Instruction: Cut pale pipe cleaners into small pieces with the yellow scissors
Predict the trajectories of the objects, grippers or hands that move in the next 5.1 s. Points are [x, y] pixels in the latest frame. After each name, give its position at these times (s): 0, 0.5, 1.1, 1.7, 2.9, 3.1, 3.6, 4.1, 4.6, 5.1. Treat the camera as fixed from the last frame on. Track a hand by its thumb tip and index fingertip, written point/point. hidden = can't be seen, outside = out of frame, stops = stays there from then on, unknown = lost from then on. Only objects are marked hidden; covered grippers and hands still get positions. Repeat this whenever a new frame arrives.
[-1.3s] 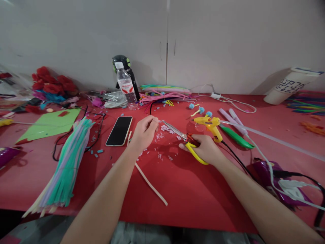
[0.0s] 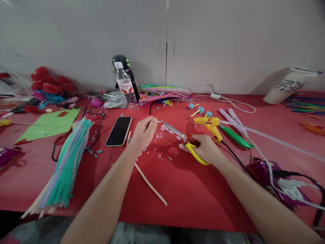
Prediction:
left hand: [157, 119]/[154, 130] [157, 120]/[152, 130] [156, 121]/[151, 129] [158, 124]/[151, 130] stops

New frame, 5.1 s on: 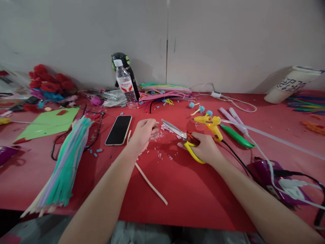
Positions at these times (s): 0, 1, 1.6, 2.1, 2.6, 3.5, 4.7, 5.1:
left hand: [158, 124]/[149, 129] [159, 122]/[157, 129] [160, 122]/[158, 129] [159, 122]/[159, 129] [159, 123]/[158, 129] [159, 123]/[159, 129] [144, 136]/[137, 143] [161, 130]/[156, 135]

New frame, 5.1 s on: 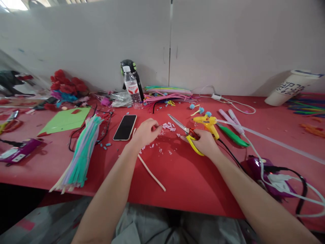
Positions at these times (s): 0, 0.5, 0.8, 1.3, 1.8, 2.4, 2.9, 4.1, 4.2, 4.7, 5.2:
yellow and red scissors: [188, 131] [190, 127] [190, 128] [190, 128] [190, 128] [188, 134] [187, 134] [186, 134] [186, 134] [185, 136] [183, 136]
small pale pink pipe cleaner piece: hidden hidden hidden hidden [175, 129] [164, 119] [164, 120] [166, 118] [165, 118] stops
left hand: [162, 127]/[158, 132] [176, 135]/[177, 132] [175, 135]/[177, 133] [173, 134]/[176, 133] [175, 132]/[176, 134] [163, 119]/[162, 126] [163, 119]/[161, 127] [163, 118]/[165, 123] [164, 119]/[165, 124] [164, 118]/[165, 123] [162, 116]/[163, 122]
right hand: [183, 139]/[196, 140] [184, 134]/[196, 138] [185, 134]/[196, 137] [185, 135]/[197, 138] [185, 136]/[196, 138] [182, 142]/[195, 141] [182, 142]/[196, 143] [180, 142]/[195, 143] [180, 142]/[194, 144] [179, 141]/[193, 146] [178, 141]/[191, 148]

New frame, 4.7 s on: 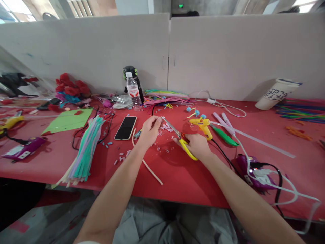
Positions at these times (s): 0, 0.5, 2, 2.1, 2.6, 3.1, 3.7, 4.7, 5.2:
left hand: [162, 118]/[163, 124] [160, 118]/[161, 123] [159, 120]/[159, 126] [159, 120]/[159, 125] [160, 120]/[158, 128] stops

